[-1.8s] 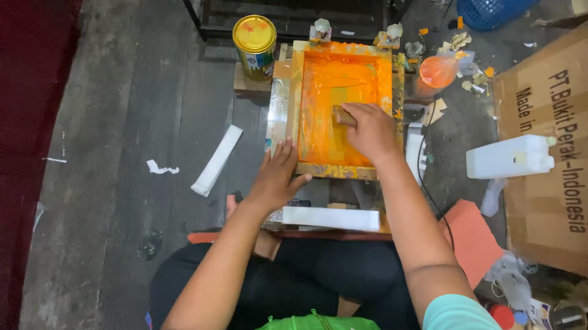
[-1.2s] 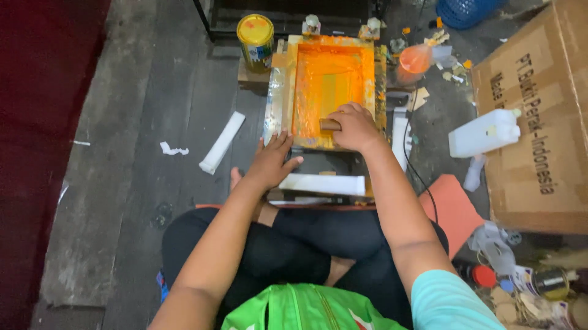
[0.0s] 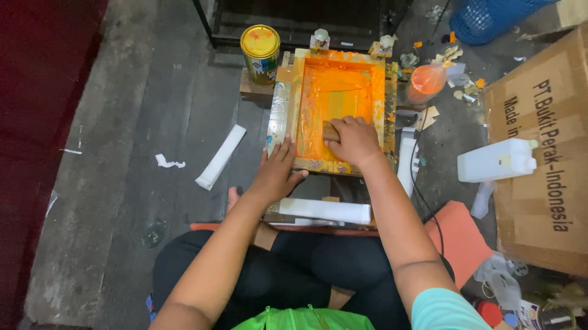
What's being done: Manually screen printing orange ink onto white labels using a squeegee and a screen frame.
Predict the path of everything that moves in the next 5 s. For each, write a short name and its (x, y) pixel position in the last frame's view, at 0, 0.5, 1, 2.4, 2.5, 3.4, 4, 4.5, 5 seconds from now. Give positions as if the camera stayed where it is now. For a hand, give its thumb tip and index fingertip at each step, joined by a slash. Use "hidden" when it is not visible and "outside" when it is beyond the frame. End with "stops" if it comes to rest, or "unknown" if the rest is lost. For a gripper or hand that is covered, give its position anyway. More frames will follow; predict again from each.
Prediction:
wooden squeegee: (338, 132) (337, 140) (340, 119) (336, 121) (337, 122) (334, 134) (339, 124) (332, 151) (337, 119)
left hand: (308, 171)/(295, 141) (311, 187)/(296, 156) (311, 169)/(296, 139) (306, 172)/(294, 141) (312, 177)/(299, 143) (326, 197)/(320, 162) (306, 174)/(293, 143) (326, 202)/(317, 164) (316, 187)/(305, 154)
right hand: (331, 143)/(331, 123) (340, 147)/(333, 138) (344, 130)/(337, 110) (337, 133)/(334, 112) (338, 130)/(334, 113) (340, 139)/(332, 129) (339, 134)/(334, 114) (328, 158)/(326, 150) (341, 128)/(334, 110)

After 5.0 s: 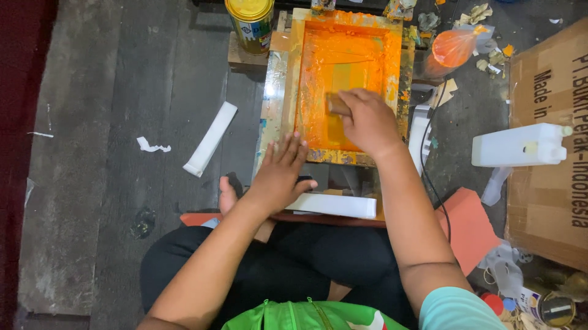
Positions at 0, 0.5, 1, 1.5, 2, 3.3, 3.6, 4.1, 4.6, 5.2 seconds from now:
wooden squeegee: (344, 105) (345, 109) (339, 142) (345, 114) (345, 103) (339, 130) (344, 106) (344, 117) (343, 142) (345, 125)
left hand: (317, 184)/(305, 144) (319, 186)/(304, 143) (328, 208)/(318, 155) (327, 205)/(319, 155) (312, 180)/(295, 138) (321, 188)/(309, 147) (308, 178)/(294, 137) (315, 192)/(300, 141) (322, 206)/(310, 149) (322, 208)/(317, 156)
right hand: (347, 117)/(340, 93) (349, 120)/(340, 97) (352, 149)/(331, 136) (356, 124)/(347, 121) (355, 116)/(346, 87) (352, 138)/(339, 119) (346, 118)/(338, 93) (347, 129)/(334, 102) (356, 151)/(331, 130) (358, 135)/(353, 136)

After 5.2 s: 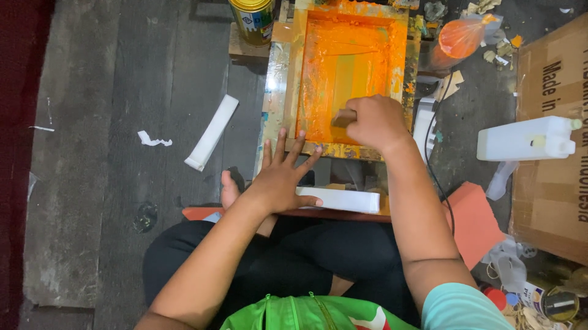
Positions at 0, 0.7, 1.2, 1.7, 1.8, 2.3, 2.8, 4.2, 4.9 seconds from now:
wooden squeegee: (348, 118) (348, 102) (347, 121) (341, 138) (341, 138) (349, 119) (346, 104) (342, 107) (340, 120)
left hand: (325, 203)/(320, 149) (313, 182)/(300, 132) (321, 187)/(308, 137) (327, 197)/(320, 149) (328, 204)/(323, 153) (328, 214)/(324, 155) (320, 203)/(312, 146) (316, 190)/(301, 137) (327, 206)/(320, 154)
right hand: (361, 128)/(356, 129) (358, 113)/(348, 87) (348, 132)/(341, 112) (340, 146)/(332, 131) (343, 148)/(333, 131) (347, 130)/(348, 121) (350, 118)/(343, 90) (348, 121)/(341, 97) (355, 128)/(341, 114)

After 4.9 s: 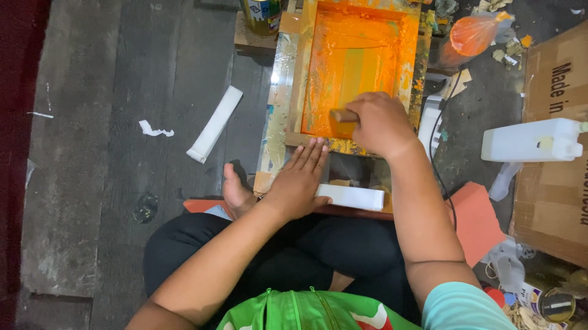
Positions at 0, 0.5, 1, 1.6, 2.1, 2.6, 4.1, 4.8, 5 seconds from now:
wooden squeegee: (347, 116) (350, 87) (349, 115) (351, 117) (353, 101) (352, 113) (347, 127) (346, 108) (350, 97)
left hand: (331, 202)/(325, 149) (312, 175)/(294, 126) (330, 203)/(327, 151) (330, 202)/(326, 150) (319, 181)/(303, 134) (323, 189)/(313, 140) (324, 196)/(319, 143) (315, 180)/(297, 130) (315, 177)/(291, 129)
right hand: (362, 124)/(348, 110) (364, 100)/(357, 78) (356, 129)/(348, 107) (359, 125)/(358, 127) (358, 115)/(355, 91) (351, 128)/(354, 105) (353, 138)/(346, 124) (354, 117)/(343, 111) (360, 108)/(351, 100)

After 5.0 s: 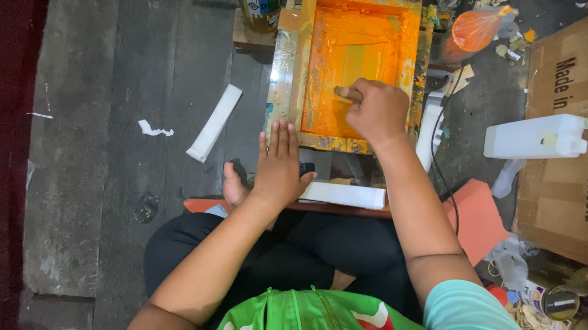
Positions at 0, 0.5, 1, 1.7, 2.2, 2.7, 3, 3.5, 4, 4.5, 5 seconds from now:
wooden squeegee: (351, 94) (354, 91) (348, 98) (343, 133) (349, 94) (346, 110) (345, 130) (394, 155) (399, 153) (442, 134) (461, 126)
wooden screen frame with orange ink: (356, 67) (356, 67) (356, 67) (356, 67) (356, 67) (356, 67) (356, 67) (356, 67) (352, 73) (362, 62) (367, 56)
white label strip: hidden hidden hidden hidden hidden hidden hidden hidden hidden (356, 153) (354, 139)
left hand: (315, 175)/(292, 127) (314, 175)/(291, 126) (323, 190)/(313, 137) (328, 199)/(324, 146) (315, 183)/(306, 132) (315, 181)/(304, 131) (327, 192)/(322, 141) (308, 164)/(287, 120) (300, 153)/(288, 132) (315, 155)/(303, 139) (336, 152)/(340, 135)
right hand: (361, 105)/(352, 97) (363, 107)/(355, 87) (358, 110)/(350, 90) (352, 137)/(343, 133) (358, 110)/(352, 87) (354, 126)/(345, 98) (355, 136)/(344, 121) (400, 164)/(383, 135) (368, 162)/(381, 121) (382, 142)/(408, 124) (390, 131)/(429, 109)

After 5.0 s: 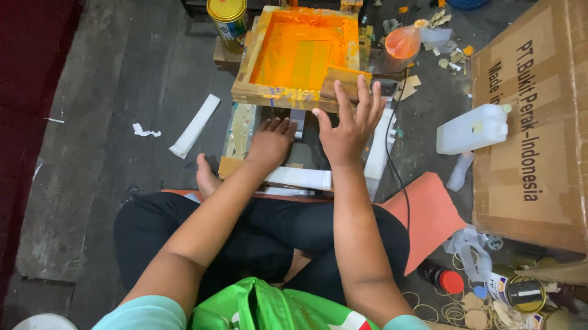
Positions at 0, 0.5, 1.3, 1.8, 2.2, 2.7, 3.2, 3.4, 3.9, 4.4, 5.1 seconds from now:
wooden squeegee: (345, 85) (345, 97) (340, 113) (334, 123) (330, 123) (315, 111) stops
wooden screen frame with orange ink: (302, 55) (301, 62) (300, 71) (298, 75) (296, 78) (287, 69) stops
white label strip: (298, 122) (296, 123) (281, 139) (273, 156) (264, 131) (276, 145) (285, 136) (278, 136) (266, 128) (262, 125) (254, 120)
left hand: (290, 139)/(293, 125) (293, 141)/(299, 130) (273, 150)/(279, 146) (242, 151)/(246, 146) (223, 142)/(223, 137) (235, 136)/(240, 132) (250, 145)/(253, 143) (244, 141)/(247, 137) (228, 129)/(235, 128) (224, 125)/(230, 125) (210, 121)/(217, 128)
right hand: (317, 107)/(335, 83) (316, 115)/(334, 90) (314, 126)/(330, 101) (312, 134)/(323, 105) (300, 144)/(313, 110) (253, 148)/(252, 127) (260, 139)/(256, 128) (269, 136)/(264, 127) (289, 131)/(287, 119) (308, 123)/(306, 113) (311, 123)/(307, 111)

